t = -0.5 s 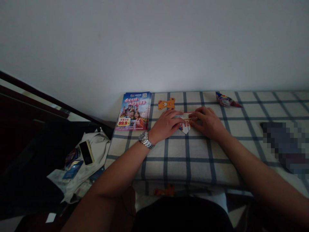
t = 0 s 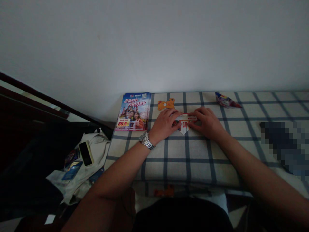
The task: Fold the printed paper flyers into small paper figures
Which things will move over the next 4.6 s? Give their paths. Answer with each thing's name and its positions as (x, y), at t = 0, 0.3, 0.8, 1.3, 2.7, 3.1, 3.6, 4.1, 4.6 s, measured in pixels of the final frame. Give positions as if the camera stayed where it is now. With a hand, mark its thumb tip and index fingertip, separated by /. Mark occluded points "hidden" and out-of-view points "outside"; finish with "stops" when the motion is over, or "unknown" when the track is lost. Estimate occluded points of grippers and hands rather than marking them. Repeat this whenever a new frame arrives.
left hand: (181, 124)/(183, 115) (180, 124)/(183, 114) (180, 123)/(183, 114) (180, 123)/(183, 114) (180, 123)/(185, 112) (179, 123)/(184, 115) (182, 121)/(185, 116) (222, 148)/(228, 142) (251, 161)/(257, 153)
right hand: (188, 123)/(188, 115) (189, 123)/(187, 114) (188, 123)/(187, 112) (187, 123)/(187, 112) (187, 123)/(188, 114) (187, 123)/(187, 114) (205, 136)/(204, 125) (252, 158)/(254, 147) (288, 170)/(301, 160)

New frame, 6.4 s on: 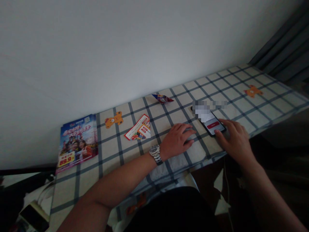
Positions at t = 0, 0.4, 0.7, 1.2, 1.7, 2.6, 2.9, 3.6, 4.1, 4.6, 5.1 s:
left hand: (193, 142)/(196, 133) (194, 142)/(197, 133) (194, 142)/(196, 133) (194, 142)/(196, 133) (194, 142)/(196, 133) (194, 141)/(197, 133) (194, 141)/(197, 133) (178, 140)/(181, 132) (142, 136)/(145, 130) (140, 143)/(144, 135) (134, 136)/(134, 135)
right hand: (215, 131)/(219, 120) (208, 122)/(209, 112) (205, 119)/(205, 108) (208, 118)/(207, 108) (217, 125)/(216, 116) (216, 126)/(215, 117) (216, 126)/(215, 117) (213, 126)/(211, 115) (177, 129)/(173, 122) (150, 131)/(146, 128) (140, 131)/(139, 131)

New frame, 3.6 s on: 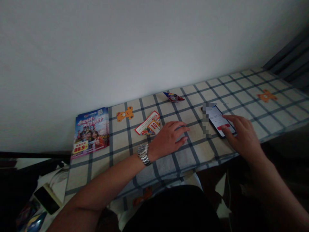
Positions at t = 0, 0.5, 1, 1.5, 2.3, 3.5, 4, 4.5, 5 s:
left hand: (187, 139)/(190, 131) (152, 132)/(154, 125) (148, 138)/(152, 131) (143, 131)/(143, 130) (143, 128)/(143, 120) (144, 130)/(144, 125) (146, 134)/(145, 128) (140, 129)/(144, 125) (142, 134)/(145, 126)
right hand: (222, 128)/(221, 116) (187, 128)/(183, 121) (159, 127)/(155, 124) (148, 127)/(147, 127) (148, 127)/(147, 125) (148, 128)/(148, 124) (149, 127)/(149, 127) stops

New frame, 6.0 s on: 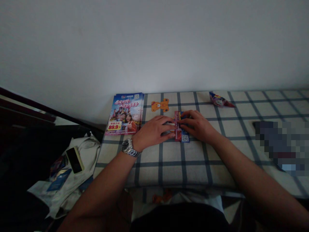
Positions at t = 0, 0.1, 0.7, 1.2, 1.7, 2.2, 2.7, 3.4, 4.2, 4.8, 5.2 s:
left hand: (174, 136)/(178, 129) (174, 135)/(177, 129) (174, 134)/(177, 130) (173, 133)/(175, 128) (174, 134)/(176, 128) (174, 133)/(177, 125) (173, 131)/(176, 127) (175, 130)/(177, 124) (176, 129)/(177, 125) (176, 128)/(176, 125) (176, 128)/(176, 120)

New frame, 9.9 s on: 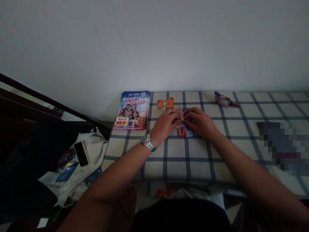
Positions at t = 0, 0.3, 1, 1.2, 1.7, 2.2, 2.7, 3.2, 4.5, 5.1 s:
right hand: (185, 121)/(184, 120) (185, 121)/(184, 120) (185, 129)/(183, 123) (185, 132)/(182, 123) (185, 136)/(183, 123) (185, 123)/(184, 123) (186, 121)/(184, 121) (184, 113)/(183, 114) (184, 109)/(184, 109) (185, 116)/(185, 114)

